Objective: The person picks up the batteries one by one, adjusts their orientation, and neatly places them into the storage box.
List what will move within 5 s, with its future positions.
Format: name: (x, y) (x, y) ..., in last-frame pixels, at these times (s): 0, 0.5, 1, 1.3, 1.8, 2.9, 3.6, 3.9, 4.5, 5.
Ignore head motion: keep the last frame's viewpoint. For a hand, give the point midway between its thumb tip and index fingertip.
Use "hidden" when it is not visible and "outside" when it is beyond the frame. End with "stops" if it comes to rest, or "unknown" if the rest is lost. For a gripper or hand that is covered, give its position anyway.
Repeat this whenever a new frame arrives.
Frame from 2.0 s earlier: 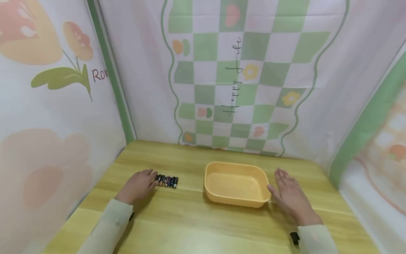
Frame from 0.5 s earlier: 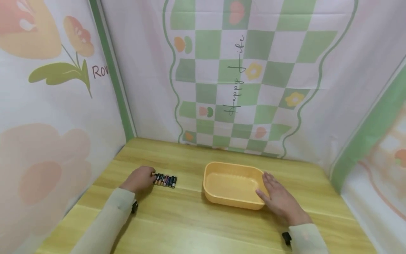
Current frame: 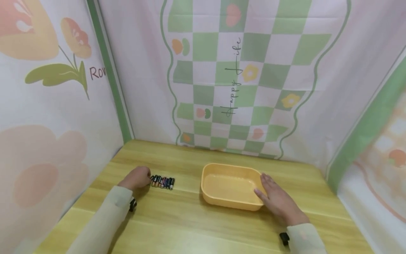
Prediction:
black battery: (151, 179) (151, 178) (151, 178) (154, 175) (158, 173) (180, 169) (197, 165) (202, 166) (214, 166) (224, 168)
left hand: (159, 179) (158, 178) (160, 176) (162, 174) (166, 173) (187, 166) (205, 164) (211, 165) (224, 165) (234, 167)

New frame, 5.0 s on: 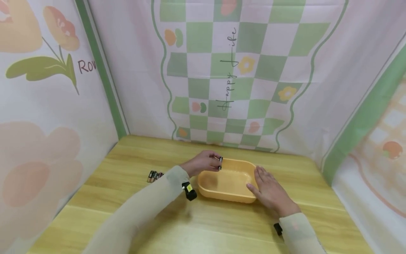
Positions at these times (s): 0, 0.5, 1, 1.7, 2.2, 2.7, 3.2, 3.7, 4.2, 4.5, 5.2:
black battery: (220, 164) (229, 167) (235, 170) (243, 178) (244, 183) (246, 185) (248, 185) stops
left hand: (230, 162) (239, 166) (244, 171) (252, 179) (253, 184) (253, 185) (255, 185) (256, 185) (256, 186) (254, 182) (207, 157)

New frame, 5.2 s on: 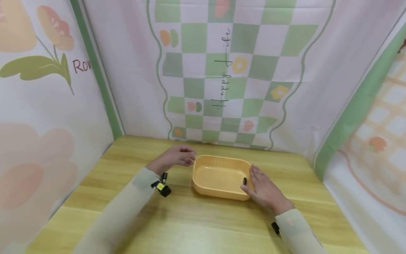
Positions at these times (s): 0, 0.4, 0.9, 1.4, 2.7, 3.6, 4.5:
black and gold battery: (147, 176) (147, 176) (147, 176) (147, 176) (146, 175) (145, 171) (158, 158)
left hand: (204, 155) (172, 160) (153, 171) (154, 173) (154, 176) (154, 170) (168, 157)

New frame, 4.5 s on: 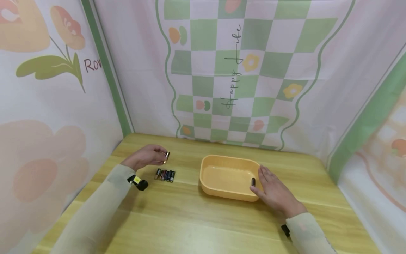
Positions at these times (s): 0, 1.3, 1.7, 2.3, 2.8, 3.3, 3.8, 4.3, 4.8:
black and gold battery: (166, 157) (204, 155) (214, 157) (222, 162) (233, 170) (241, 178) (246, 182) stops
left hand: (175, 156) (212, 155) (222, 157) (232, 162) (243, 170) (248, 180) (255, 183) stops

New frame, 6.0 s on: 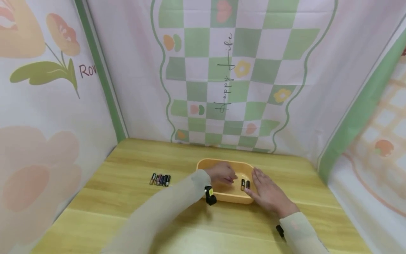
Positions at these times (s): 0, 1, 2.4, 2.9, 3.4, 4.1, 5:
left hand: (244, 178) (206, 170) (163, 168) (160, 173) (161, 177) (161, 175) (162, 171)

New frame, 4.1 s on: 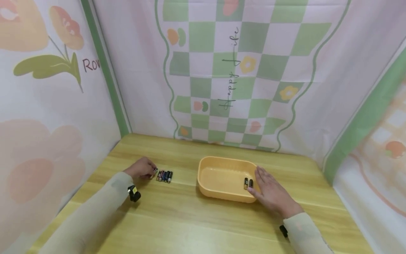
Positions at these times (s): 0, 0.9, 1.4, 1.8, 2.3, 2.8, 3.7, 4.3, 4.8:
black and copper battery: (154, 174) (154, 170) (155, 164) (162, 160) (170, 157) (184, 155) (204, 156) (214, 161) (221, 165)
left hand: (164, 171) (165, 168) (165, 162) (172, 158) (180, 155) (193, 153) (213, 155) (224, 159) (231, 162)

